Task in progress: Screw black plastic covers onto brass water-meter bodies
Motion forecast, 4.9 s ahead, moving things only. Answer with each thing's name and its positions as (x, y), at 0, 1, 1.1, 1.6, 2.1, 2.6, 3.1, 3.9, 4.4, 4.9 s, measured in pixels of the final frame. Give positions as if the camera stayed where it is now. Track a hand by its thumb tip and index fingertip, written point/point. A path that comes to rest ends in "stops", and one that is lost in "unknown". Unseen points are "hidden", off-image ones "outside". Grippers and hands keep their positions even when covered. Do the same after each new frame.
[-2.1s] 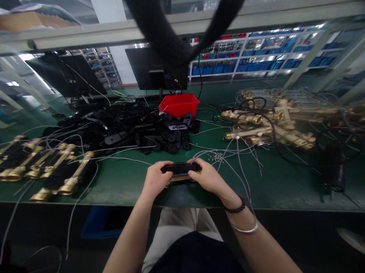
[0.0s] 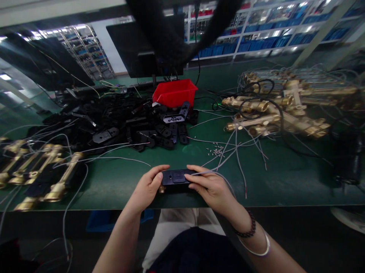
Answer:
brass water-meter body: (177, 187) (187, 181) (187, 180) (188, 181) (188, 182) (187, 182) hidden hidden hidden hidden
left hand: (162, 173)/(169, 167) (175, 179)/(178, 169) (176, 180)/(178, 169) (178, 181)/(180, 170) (178, 181)/(180, 170) (178, 183)/(180, 170) (181, 183)/(174, 177) (180, 182)/(175, 173) stops
right hand: (191, 183)/(183, 176) (221, 149)/(214, 149) (211, 149)/(207, 150) (193, 166)/(190, 166) (187, 177)/(186, 178) (194, 136)/(194, 137) (172, 170)/(174, 171) (190, 174)/(189, 178) stops

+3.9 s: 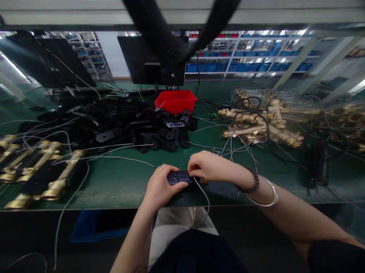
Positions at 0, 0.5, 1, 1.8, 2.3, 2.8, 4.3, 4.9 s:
brass water-meter body: hidden hidden hidden (184, 181) (183, 180) (185, 181) (192, 184) (193, 185)
black electric screwdriver: (320, 162) (320, 162) (320, 162) (320, 162) (320, 162) outside (232, 122) (216, 124)
right hand: (193, 174)/(192, 178) (193, 175)/(194, 178) (191, 174)/(192, 177) (255, 146)/(254, 144) (348, 154)/(347, 148) outside (187, 154)/(185, 139) (170, 152)/(172, 143)

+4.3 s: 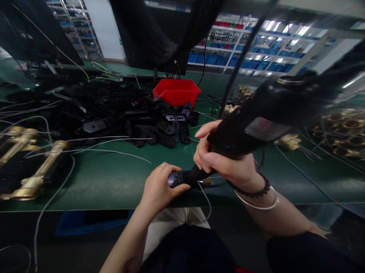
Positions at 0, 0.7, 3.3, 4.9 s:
black electric screwdriver: (257, 121) (237, 122) (295, 156) (295, 156)
brass water-meter body: hidden hidden (232, 110) (183, 183)
left hand: (184, 184)/(179, 173) (186, 185)/(179, 174) (144, 177)/(146, 172) (176, 174)/(180, 167)
right hand: (198, 156)/(196, 137) (179, 153)/(181, 143) (227, 111)/(232, 110) unknown

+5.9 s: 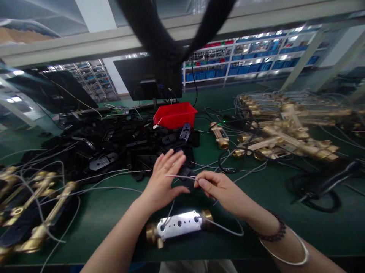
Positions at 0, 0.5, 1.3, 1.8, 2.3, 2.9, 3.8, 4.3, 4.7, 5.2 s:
black plastic cover: (184, 171) (172, 176) (176, 175) (184, 176) (190, 182) (181, 172) (181, 182) (186, 180) (178, 170) (189, 187)
left hand: (188, 184)/(183, 157) (165, 158)/(180, 169) (173, 162)/(183, 172) (186, 173)/(191, 170) (195, 189)/(194, 167) (185, 174)/(184, 160) (179, 167)/(187, 173) (194, 183)/(193, 168) (181, 170)/(181, 158) (201, 189)/(202, 175)
right hand: (194, 180)/(193, 188) (212, 173)/(206, 169) (206, 175)/(199, 169) (201, 178)/(194, 173) (198, 176)/(198, 166) (198, 177)/(192, 183) (202, 175)/(198, 180) (198, 181)/(193, 180) (198, 175)/(195, 183) (197, 176)/(190, 170)

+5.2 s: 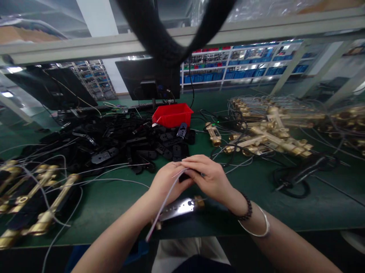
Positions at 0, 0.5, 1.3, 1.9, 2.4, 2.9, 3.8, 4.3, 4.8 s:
brass water-meter body: (178, 209) (178, 209) (178, 209) (178, 209) (177, 205) (176, 207) (177, 219) (180, 218) (196, 211)
black plastic cover: (184, 175) (187, 190) (183, 186) (176, 194) (173, 192) (174, 194) (176, 208) (178, 210) (192, 206)
left hand: (195, 178)/(196, 166) (189, 187)/(190, 183) (184, 195)/(189, 192) (166, 203)/(167, 197) (164, 201)/(164, 185) (163, 203)/(166, 194) (166, 222)/(169, 206) (174, 219)/(171, 205) (188, 212)/(184, 198)
right hand: (192, 165)/(186, 160) (191, 200)/(183, 179) (192, 204)/(187, 183) (190, 201)/(183, 190) (185, 189)/(180, 180) (187, 196)/(183, 188) (191, 213)/(183, 207) (193, 214)/(183, 210) (218, 175)/(215, 174)

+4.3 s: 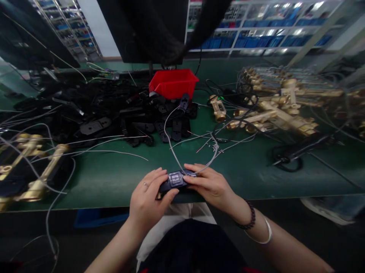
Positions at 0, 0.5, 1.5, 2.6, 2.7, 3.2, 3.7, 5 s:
black electric screwdriver: (305, 147) (305, 147) (305, 147) (305, 147) (305, 147) (305, 147) (305, 147) outside
brass water-meter body: (178, 187) (195, 180) (187, 182) (194, 182) (194, 181) (193, 182) hidden (194, 181)
black plastic cover: (176, 180) (190, 177) (186, 176) (189, 177) (189, 176) (189, 176) (176, 177) (189, 174)
left hand: (172, 188)/(169, 176) (186, 182)/(182, 170) (188, 180)/(185, 169) (188, 180)/(185, 168) (188, 180)/(185, 168) (187, 179)/(185, 168) (186, 180)/(181, 155) (184, 178)/(182, 158)
right hand: (190, 184)/(181, 180) (216, 150)/(213, 149) (195, 176)/(197, 177) (217, 149)/(212, 149) (221, 142)/(217, 142) (210, 145)/(210, 147) (180, 175)/(183, 178) outside

